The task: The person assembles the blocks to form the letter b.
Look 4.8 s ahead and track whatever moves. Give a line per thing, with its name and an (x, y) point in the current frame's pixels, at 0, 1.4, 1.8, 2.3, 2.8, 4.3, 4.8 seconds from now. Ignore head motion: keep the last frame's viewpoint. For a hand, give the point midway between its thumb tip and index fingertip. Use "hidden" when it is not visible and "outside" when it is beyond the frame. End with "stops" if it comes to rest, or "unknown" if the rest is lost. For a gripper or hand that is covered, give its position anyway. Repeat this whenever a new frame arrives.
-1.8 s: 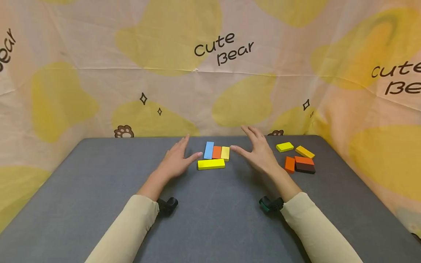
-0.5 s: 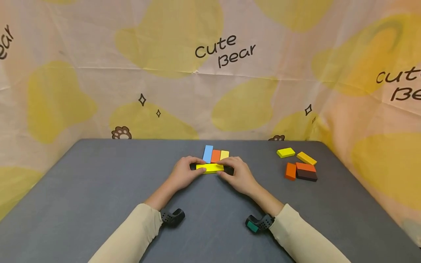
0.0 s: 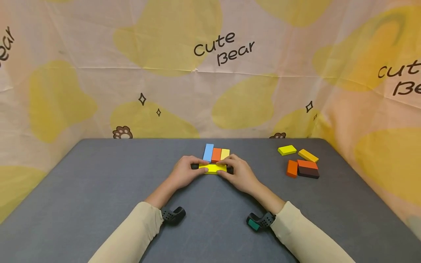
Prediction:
left hand: (206, 167) (199, 153) (206, 145) (207, 149) (206, 150) (208, 155) (208, 155)
right hand: (215, 169) (209, 176) (209, 176) (209, 175) (210, 174) (208, 182) (208, 182)

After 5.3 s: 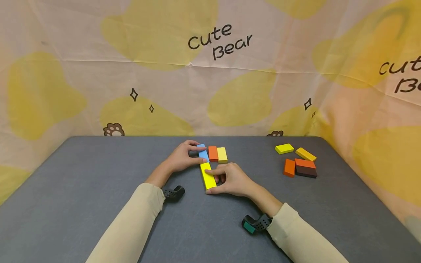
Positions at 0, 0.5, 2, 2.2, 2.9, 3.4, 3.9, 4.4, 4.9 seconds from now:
short red-orange block: (213, 153) (213, 153) (213, 153) (213, 153) (213, 153) (213, 153) (212, 151) (210, 147) (208, 145)
left hand: (203, 154) (203, 155) (205, 160) (204, 157) (213, 150) (214, 151) (211, 148) (209, 145) (206, 142)

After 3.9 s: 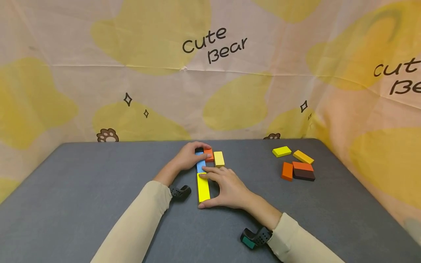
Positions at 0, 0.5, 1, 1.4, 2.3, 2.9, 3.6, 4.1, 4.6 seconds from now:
short red-orange block: (209, 155) (206, 151) (204, 149) (203, 148) stops
left hand: (208, 152) (205, 149) (202, 146) (200, 145) (197, 145) (198, 146) (197, 149) stops

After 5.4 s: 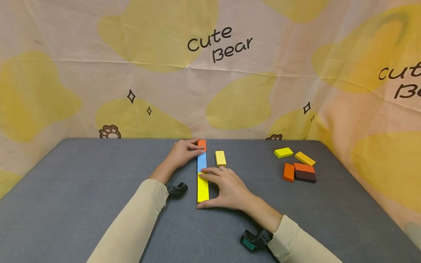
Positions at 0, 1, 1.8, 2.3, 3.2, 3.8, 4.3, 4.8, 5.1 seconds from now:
long bright yellow block: (203, 188) (202, 191) (202, 191) (202, 191) (202, 191) (202, 191) (203, 197) (204, 199) (204, 200)
light blue block: (202, 161) (202, 161) (202, 161) (202, 161) (202, 161) (202, 168) (203, 169) stops
short pale yellow block: (220, 158) (220, 158) (219, 157) (219, 152) (211, 141) (210, 141) stops
right hand: (196, 191) (212, 166) (216, 158) (216, 153) (206, 143) stops

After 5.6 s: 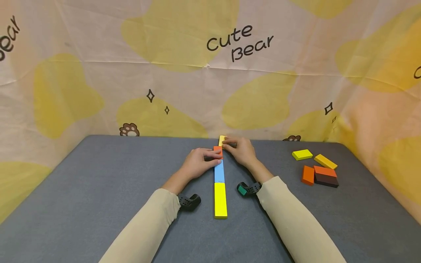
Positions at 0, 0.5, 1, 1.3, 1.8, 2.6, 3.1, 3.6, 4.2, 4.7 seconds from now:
right hand: (219, 144) (217, 143) (216, 144) (216, 144) (222, 145) (217, 192) (216, 194) (218, 190) (241, 169) (273, 160)

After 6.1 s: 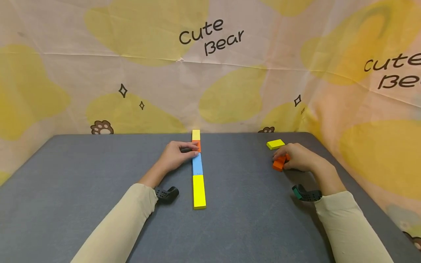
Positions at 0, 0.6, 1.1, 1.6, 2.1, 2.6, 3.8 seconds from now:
orange block: (280, 162) (269, 162) (259, 163) (251, 164) (248, 164) (234, 164) (217, 164)
left hand: (195, 151) (192, 157) (193, 157) (194, 157) (199, 166) stops
right hand: (276, 164) (265, 165) (254, 165) (247, 165) (243, 166) (229, 165) (211, 165)

